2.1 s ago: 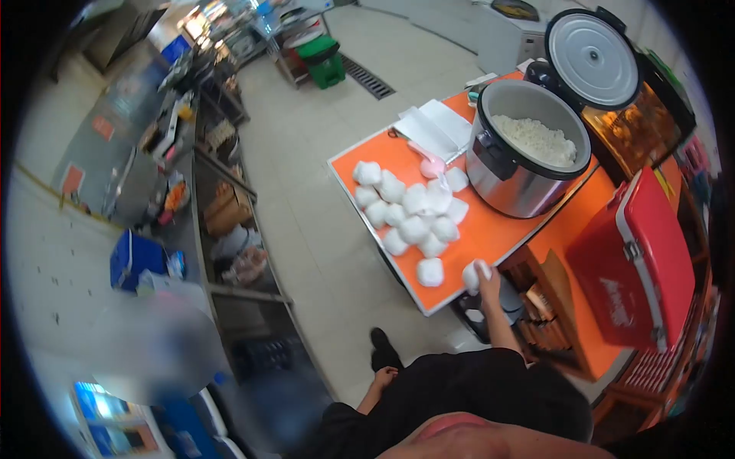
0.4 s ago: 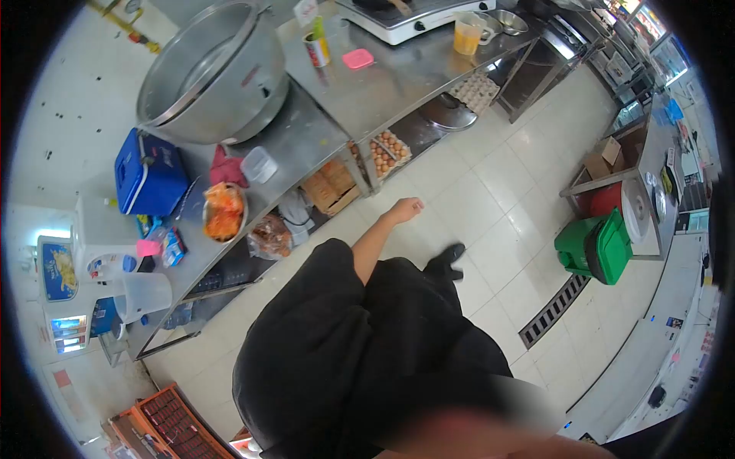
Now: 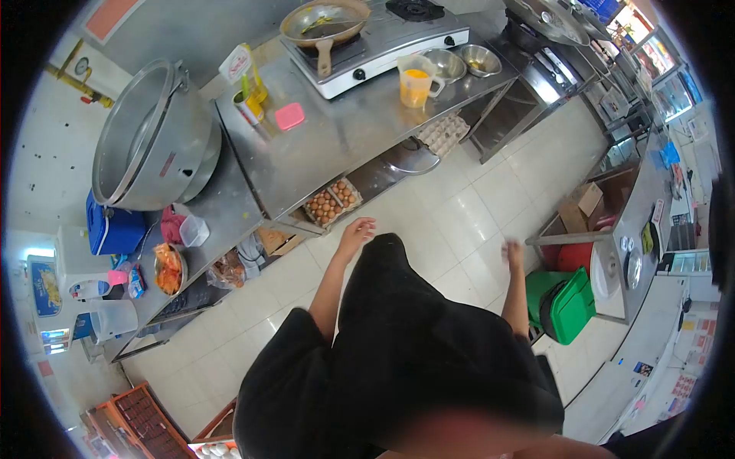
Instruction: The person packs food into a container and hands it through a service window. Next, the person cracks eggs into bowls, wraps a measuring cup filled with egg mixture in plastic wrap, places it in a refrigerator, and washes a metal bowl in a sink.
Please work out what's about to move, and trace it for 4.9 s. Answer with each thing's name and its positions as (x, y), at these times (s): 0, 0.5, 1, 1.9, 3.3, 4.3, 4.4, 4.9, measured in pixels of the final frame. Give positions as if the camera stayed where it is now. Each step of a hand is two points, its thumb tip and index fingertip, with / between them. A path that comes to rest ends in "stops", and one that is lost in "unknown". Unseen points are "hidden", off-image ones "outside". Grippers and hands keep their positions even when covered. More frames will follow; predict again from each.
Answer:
plastic measuring cup of egg mixture: (416, 83) (416, 78) (437, 62) (406, 80) hidden hidden hidden hidden
brown egg: hidden hidden hidden hidden (344, 204) (344, 205) (344, 205) (355, 190)
left hand: (368, 222)/(374, 219) (405, 98)/(405, 99) (417, 81)/(409, 81) (411, 201)/(406, 201) (339, 212)/(334, 204) (331, 215)/(328, 210) stops
right hand: (506, 240)/(503, 240) (433, 72)/(430, 81) (462, 44)/(464, 52) (435, 74)/(430, 75) (353, 199)/(347, 200) (347, 206)/(341, 200) (347, 207)/(342, 201) (356, 185)/(351, 186)

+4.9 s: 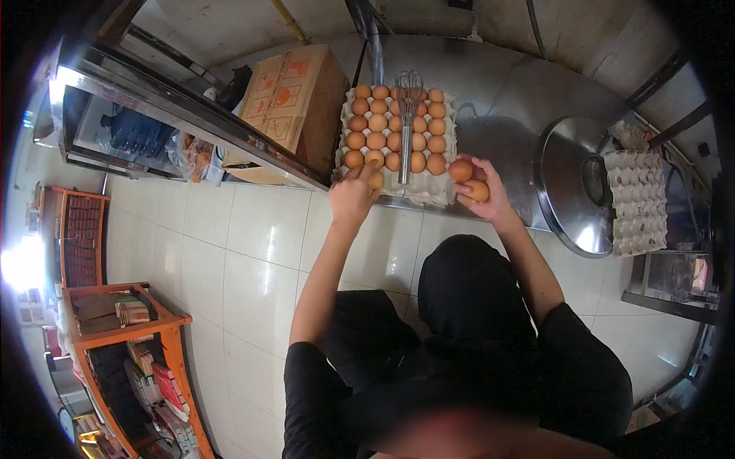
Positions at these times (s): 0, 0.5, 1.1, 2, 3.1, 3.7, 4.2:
brown egg: (417, 162) (417, 162) (417, 162) (417, 162) (417, 162) (417, 162) (424, 145)
brown egg: (461, 171) (454, 159) (450, 164) (444, 170) (454, 191) (446, 163) hidden
brown egg: (374, 160) (367, 261) (349, 262) (345, 266) (366, 229) (423, 170) (364, 196)
brown egg: (376, 180) (371, 286) (356, 286) (354, 289) (377, 252) (431, 192) (372, 222)
left hand: (372, 185)/(374, 161) (349, 260)/(370, 247) (333, 262)/(353, 251) (330, 266)/(348, 255) (359, 230)/(368, 221) (431, 167)/(424, 154) (376, 191)/(371, 181)
right hand: (473, 161)/(460, 155) (445, 160)/(445, 152) (436, 176)/(430, 148) (439, 174)/(438, 153) (445, 158)/(441, 157) (439, 163)/(439, 152) (433, 148)/(426, 121)

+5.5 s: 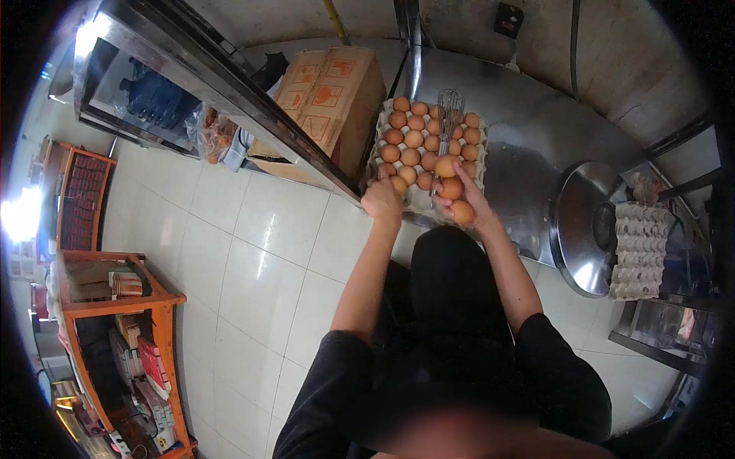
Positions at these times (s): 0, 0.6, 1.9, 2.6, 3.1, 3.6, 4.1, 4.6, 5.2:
brown egg: (447, 166) (418, 175) hidden hidden hidden hidden hidden hidden hidden
brown egg: (451, 188) (422, 194) hidden hidden hidden hidden hidden hidden hidden
brown egg: (462, 212) (440, 215) hidden hidden hidden hidden hidden hidden hidden
brown egg: (396, 185) (398, 187) outside hidden hidden hidden hidden hidden hidden
left hand: (393, 190)/(382, 173) (392, 194)/(392, 174) outside/(616, 437) unknown
right hand: (458, 159)/(440, 177) (417, 169)/(414, 171) unknown

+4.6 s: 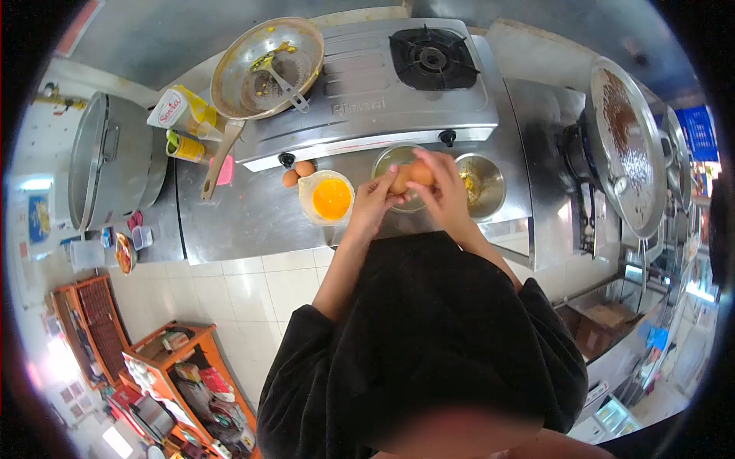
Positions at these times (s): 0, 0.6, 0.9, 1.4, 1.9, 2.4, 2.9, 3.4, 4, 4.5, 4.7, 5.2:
brown egg: (420, 173) (422, 170) (417, 167) (420, 163) (421, 165) (414, 165) (425, 179) (514, 195) (461, 183) stops
brown egg: (402, 229) (453, 201) (451, 205) (447, 197) (447, 205) (448, 213) (448, 221) (511, 224) (506, 216) (428, 184) (417, 182) (416, 182)
brown egg: (399, 181) (401, 173) (399, 174) (401, 180) (409, 180) (408, 183) (417, 184) (422, 190) (410, 194) (407, 192) (402, 192) (398, 189)
left hand: (391, 164)/(405, 174) (421, 171)/(417, 152) (422, 173)/(415, 161) (416, 181)/(403, 168) (424, 181)/(411, 161) (420, 179)/(414, 156) (437, 188)/(430, 170) (424, 187)/(427, 177) (408, 189)/(408, 184) (395, 187)/(405, 187) (394, 183)/(402, 184) (415, 187)/(412, 174)
right hand: (412, 182)/(418, 150) (435, 158)/(424, 156) (430, 171)/(427, 160) (423, 174)/(422, 164) (425, 178)/(424, 154) (435, 176)/(432, 154) (444, 190)/(436, 176) (520, 199)/(520, 194) (518, 188)/(510, 183) (429, 193)/(435, 169) (418, 191)/(424, 166) (431, 180)/(423, 176)

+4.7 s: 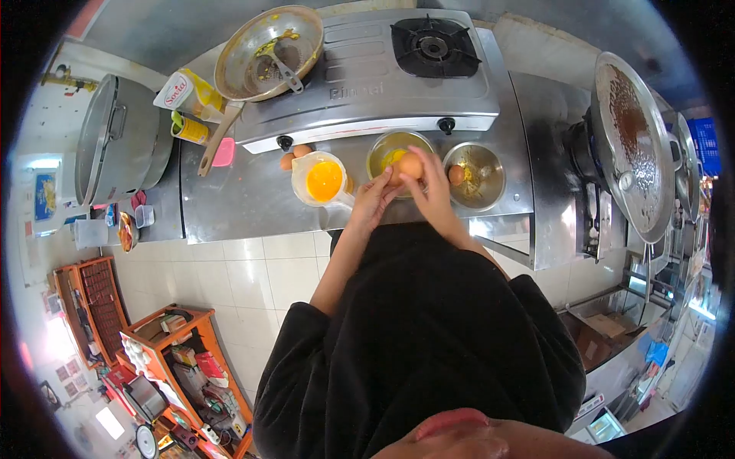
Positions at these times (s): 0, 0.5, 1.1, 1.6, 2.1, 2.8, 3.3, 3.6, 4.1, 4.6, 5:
brown egg: (410, 166) (410, 167) (406, 159) (403, 153) (468, 177) (471, 191) stops
brown egg: (287, 162) (287, 162) (287, 162) (287, 162) (287, 162) (287, 162) (247, 186) (225, 204) (422, 183) (440, 163) (441, 164)
brown egg: (394, 176) (387, 171) (390, 170) (393, 168) (448, 179) (239, 240) (220, 226) (254, 202) (396, 170) (414, 156) (411, 155)
left hand: (385, 165)/(395, 167) (405, 168)/(403, 157) (409, 169)/(397, 151) (403, 162)/(398, 138) (466, 175)/(461, 174) (219, 231)/(229, 224) (188, 231)/(199, 223) (220, 201)/(233, 199) (388, 177)/(389, 159) (420, 161)/(414, 133) (411, 156)/(418, 134)
right hand: (407, 172)/(413, 146) (421, 162)/(414, 159) (411, 164)/(411, 145) (426, 159)/(422, 143) (490, 174)/(490, 165) (293, 209)/(285, 191) (249, 195)/(247, 177) (226, 214)/(217, 190) (400, 181)/(405, 166) (427, 161)/(435, 144) (434, 159)/(436, 139)

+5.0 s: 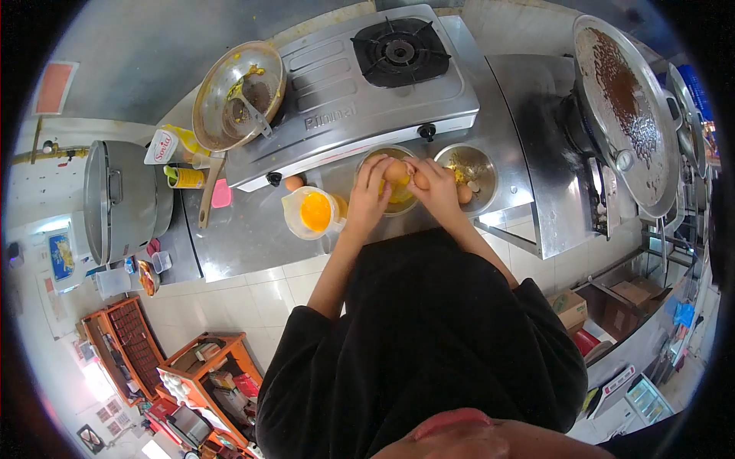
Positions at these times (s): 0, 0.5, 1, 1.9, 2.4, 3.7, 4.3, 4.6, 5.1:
brown egg: (294, 182) (294, 182) (292, 181) (369, 188) (377, 194) (420, 185) (213, 291) (213, 290) (288, 231)
brown egg: (421, 180) (440, 189) (456, 198) (409, 181) (403, 183) (452, 175) (449, 187) stops
brown egg: (395, 171) (470, 170) stops
left hand: (389, 179)/(390, 157) (408, 176)/(406, 153) (298, 178)/(288, 179) (361, 188)/(367, 170) (400, 193)/(393, 178) (435, 191)/(429, 167) (217, 293)/(210, 276) (212, 291)/(213, 278) (277, 227)/(294, 217)
right hand: (413, 176)/(411, 157) (496, 182)/(498, 172) (460, 190)/(452, 183) (395, 192)/(399, 165) (411, 188)/(411, 175) (466, 176)/(472, 162) (282, 217)/(277, 200) (287, 215)/(286, 200) (287, 251)/(283, 226)

